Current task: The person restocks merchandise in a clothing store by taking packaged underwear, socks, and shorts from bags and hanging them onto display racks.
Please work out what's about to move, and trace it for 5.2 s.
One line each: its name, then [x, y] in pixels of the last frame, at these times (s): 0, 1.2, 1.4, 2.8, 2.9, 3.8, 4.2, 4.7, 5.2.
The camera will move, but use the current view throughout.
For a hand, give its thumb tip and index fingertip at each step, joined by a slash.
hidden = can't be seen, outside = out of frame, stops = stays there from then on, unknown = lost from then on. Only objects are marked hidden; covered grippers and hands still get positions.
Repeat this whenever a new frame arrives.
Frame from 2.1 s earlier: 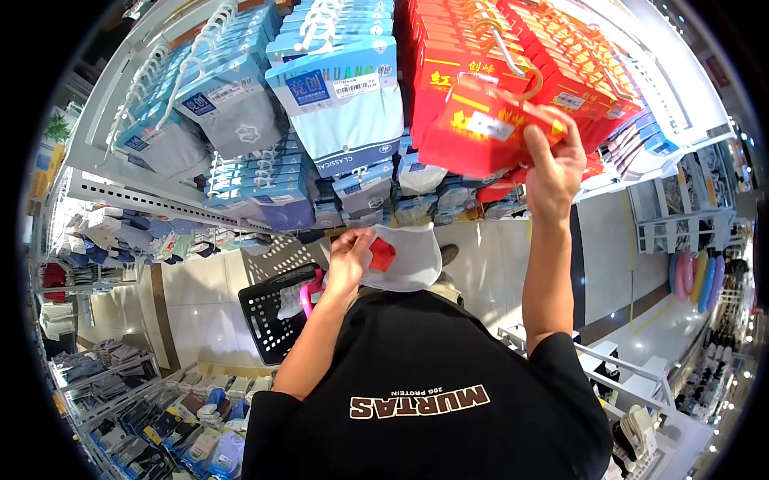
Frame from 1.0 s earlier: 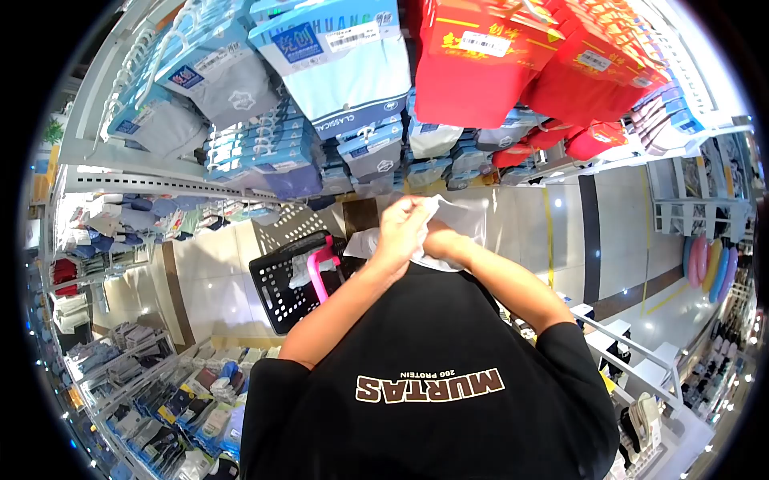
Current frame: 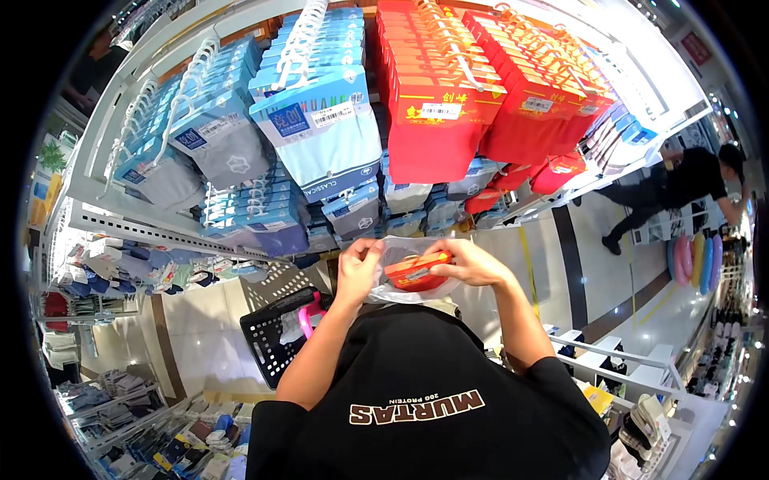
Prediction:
red underwear pack with gold hook: [417, 272] [437, 142] stops
translucent white plastic bag: [411, 274] [430, 284] [441, 289] [501, 277] [502, 276] [486, 272] [464, 270] [301, 345] [234, 390]
left hand: [380, 244]/[382, 249] [400, 262]/[402, 265] [412, 254]/[418, 259] [459, 277]/[453, 271] [465, 278]/[460, 271] [434, 284]/[430, 281] [399, 278]/[397, 271] [264, 394]/[262, 397] [230, 425]/[223, 426]
right hand: [434, 272]/[429, 257] [484, 228]/[502, 212] [464, 280]/[477, 254] [531, 277]/[528, 264] [526, 276]/[524, 266] [525, 264]/[527, 263] [514, 257]/[518, 255] [398, 305]/[387, 290] [264, 347]/[259, 338]

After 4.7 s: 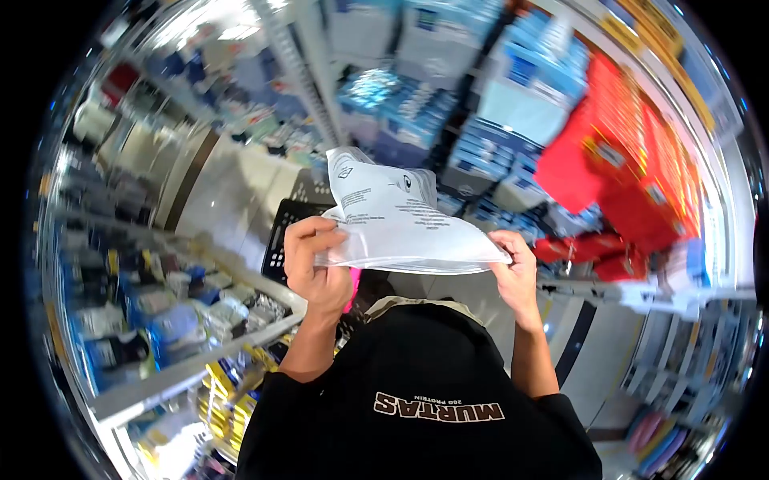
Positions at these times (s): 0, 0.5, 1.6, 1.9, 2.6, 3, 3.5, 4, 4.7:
translucent white plastic bag: [402, 223] [267, 232] [296, 234] [264, 218] [212, 206] [193, 204] [180, 197] [173, 175] [162, 161]
black shopping basket with pink handle: [294, 246] [294, 246] [257, 226] [237, 219] [197, 201] [174, 214] [163, 209] [161, 173] [156, 155]
left hand: [337, 236]/[339, 234] [230, 260]/[224, 255] [296, 266]/[299, 272] [261, 248]/[264, 255] [202, 232]/[205, 240] [187, 223]/[191, 228] [174, 210]/[178, 217] [163, 194]/[166, 202] [152, 180]/[154, 188]
right hand: [489, 256]/[491, 238] [332, 216]/[331, 206] [309, 255]/[296, 236] [281, 249]/[273, 230] [217, 240]/[221, 221] [197, 233]/[206, 213] [188, 219]/[194, 201] [178, 194]/[181, 186] [165, 176]/[167, 171]

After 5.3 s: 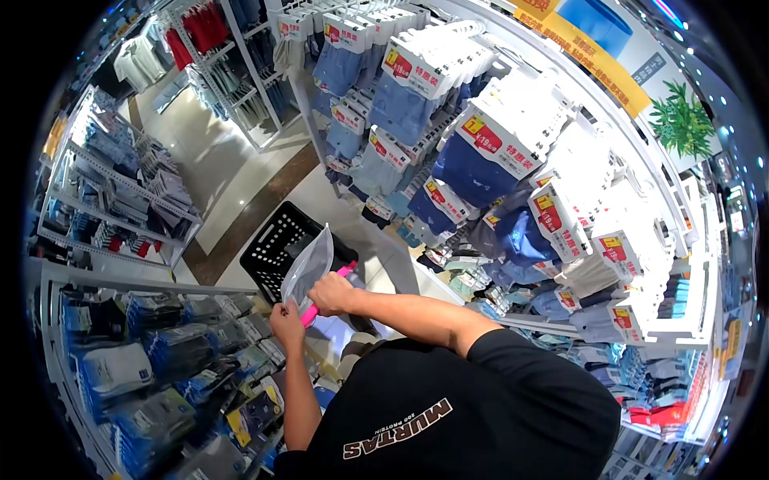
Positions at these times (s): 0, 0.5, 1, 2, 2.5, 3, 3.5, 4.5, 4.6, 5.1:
translucent white plastic bag: [309, 266] [288, 252] [268, 243] [247, 216] [248, 197] [241, 175] [231, 153] [275, 139] [276, 144] [280, 148]
black shopping basket with pink handle: [292, 250] [277, 241] [271, 232] [262, 208] [256, 188] [248, 171] [239, 158] stops
left hand: [290, 300]/[291, 311] [270, 283]/[271, 292] [247, 267]/[247, 277] [225, 235]/[224, 242] [224, 217]/[224, 227] [221, 196]/[221, 207] [224, 164]/[227, 160] [257, 138]/[261, 132] [262, 146]/[268, 142] [276, 122]/[284, 126]
right hand: [323, 305]/[324, 300] [297, 291]/[294, 282] [277, 282]/[277, 272] [252, 249]/[252, 244] [247, 229]/[247, 220] [232, 203]/[232, 190] [250, 146]/[264, 119] [292, 128]/[300, 132] [286, 129]/[296, 134] [295, 138]/[305, 149]

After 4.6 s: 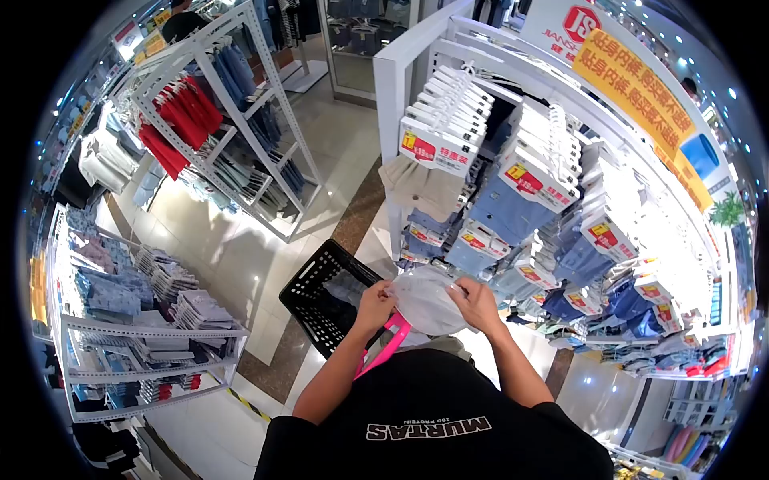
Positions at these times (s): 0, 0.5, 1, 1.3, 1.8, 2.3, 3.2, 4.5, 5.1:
translucent white plastic bag: [427, 300] [439, 306] [448, 302] [448, 304] [445, 313] [424, 301] [404, 304] [419, 305] [424, 305]
bunch of blue boxer shorts on white hangers: [519, 202] [519, 202] [519, 202] [519, 198] [530, 208] [472, 302] hidden [406, 309] [412, 304]
bunch of lavender-grey boxer shorts on white hangers: hidden hidden hidden hidden hidden [524, 188] [524, 188] [522, 178] [531, 262]
left hand: [397, 299]/[398, 290] [413, 271]/[423, 273] [409, 279]/[422, 282] [410, 284]/[421, 286] [409, 288]/[416, 293] [414, 278]/[426, 281] [455, 303]/[460, 306] [388, 277]/[394, 280] [395, 276]/[400, 278]
right hand: [451, 290]/[457, 288] [460, 295]/[470, 301] [534, 244]/[562, 222] [546, 203]/[569, 189] [544, 205]/[553, 191] [482, 299]/[495, 277] [438, 320]/[443, 311] [530, 175]/[551, 165] [554, 259]/[557, 225]

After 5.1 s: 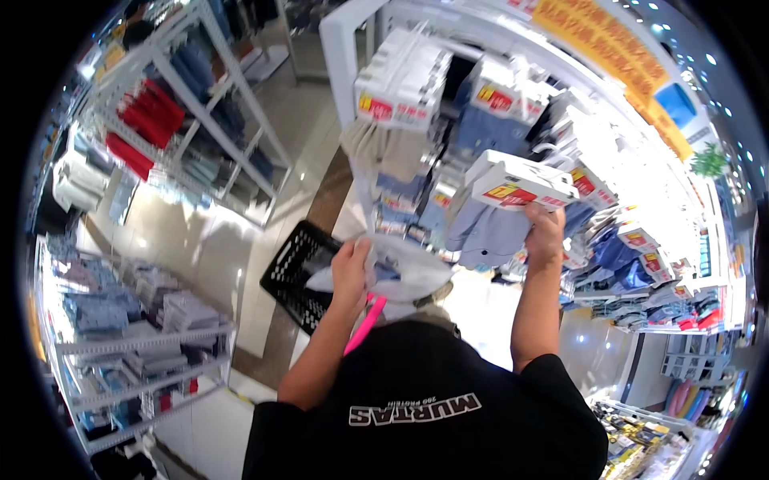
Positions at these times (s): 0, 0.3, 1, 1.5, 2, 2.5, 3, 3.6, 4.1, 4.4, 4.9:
translucent white plastic bag: [399, 269] [397, 276] [385, 277] [395, 271] [420, 294] [412, 280] [406, 276] [399, 272] [380, 276] [350, 269] [402, 285]
bunch of lavender-grey boxer shorts on white hangers: [505, 212] [449, 242] [415, 267] hidden hidden hidden hidden hidden hidden hidden hidden
bunch of blue boxer shorts on white hangers: [495, 118] [495, 118] [495, 118] [495, 118] [495, 118] [486, 110] [486, 117] [489, 210] [411, 260] [406, 274] [400, 276]
left hand: [366, 242]/[371, 243] [371, 235]/[379, 239] [365, 235]/[373, 234] [439, 276]/[442, 279] [397, 256]/[403, 258] [375, 253]/[380, 255] [371, 249]/[375, 250] [368, 248]/[372, 249] [366, 236]/[375, 237] [395, 249]/[400, 260] [377, 250]/[386, 253]
right hand: [528, 206]/[528, 173] [453, 251]/[466, 219] [419, 272]/[428, 249] [400, 289]/[398, 280] [492, 170]/[499, 148] [502, 117]/[525, 113] [501, 118]/[506, 110] [501, 213]/[502, 188] [420, 270]/[427, 248] [409, 283]/[411, 262] [399, 291]/[395, 267]

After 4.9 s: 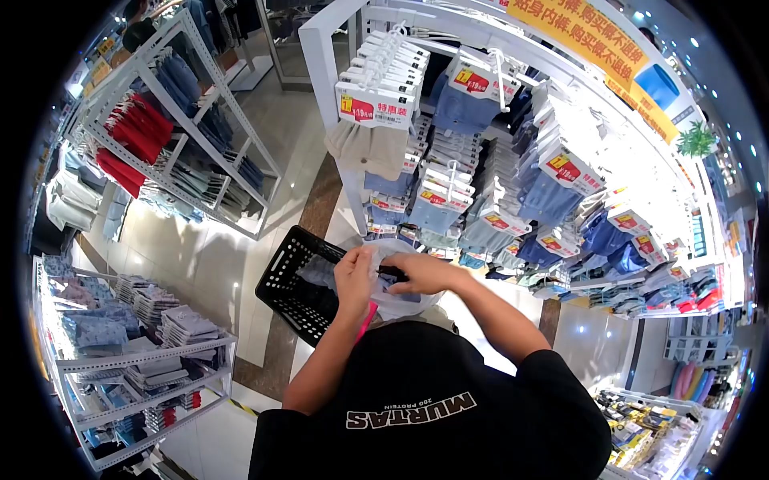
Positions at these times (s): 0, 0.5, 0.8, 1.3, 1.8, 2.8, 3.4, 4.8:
translucent white plastic bag: [394, 282] [389, 270] [379, 268] [369, 267] [369, 268] [352, 276] [326, 284] [317, 312]
bunch of blue boxer shorts on white hangers: [392, 275] [389, 265] [377, 262] [367, 264] [367, 265] hidden hidden hidden
bunch of slate-blue boxer shorts on white hangers: [473, 96] [479, 99] [462, 91] [468, 94] [464, 95] [379, 256] hidden hidden
left hand: [367, 249]/[376, 252] [361, 247]/[364, 254] [344, 250]/[348, 256] [338, 249]/[340, 255] [337, 252]/[339, 261] [327, 230]/[332, 232] [376, 268]/[378, 261] [322, 333]/[324, 331]
right hand: [392, 289]/[386, 265] [490, 95]/[521, 91] [475, 93]/[501, 91] [476, 92]/[498, 96] [472, 92]/[481, 88] [385, 260]/[390, 237] [363, 288]/[355, 276] [342, 280]/[339, 273]

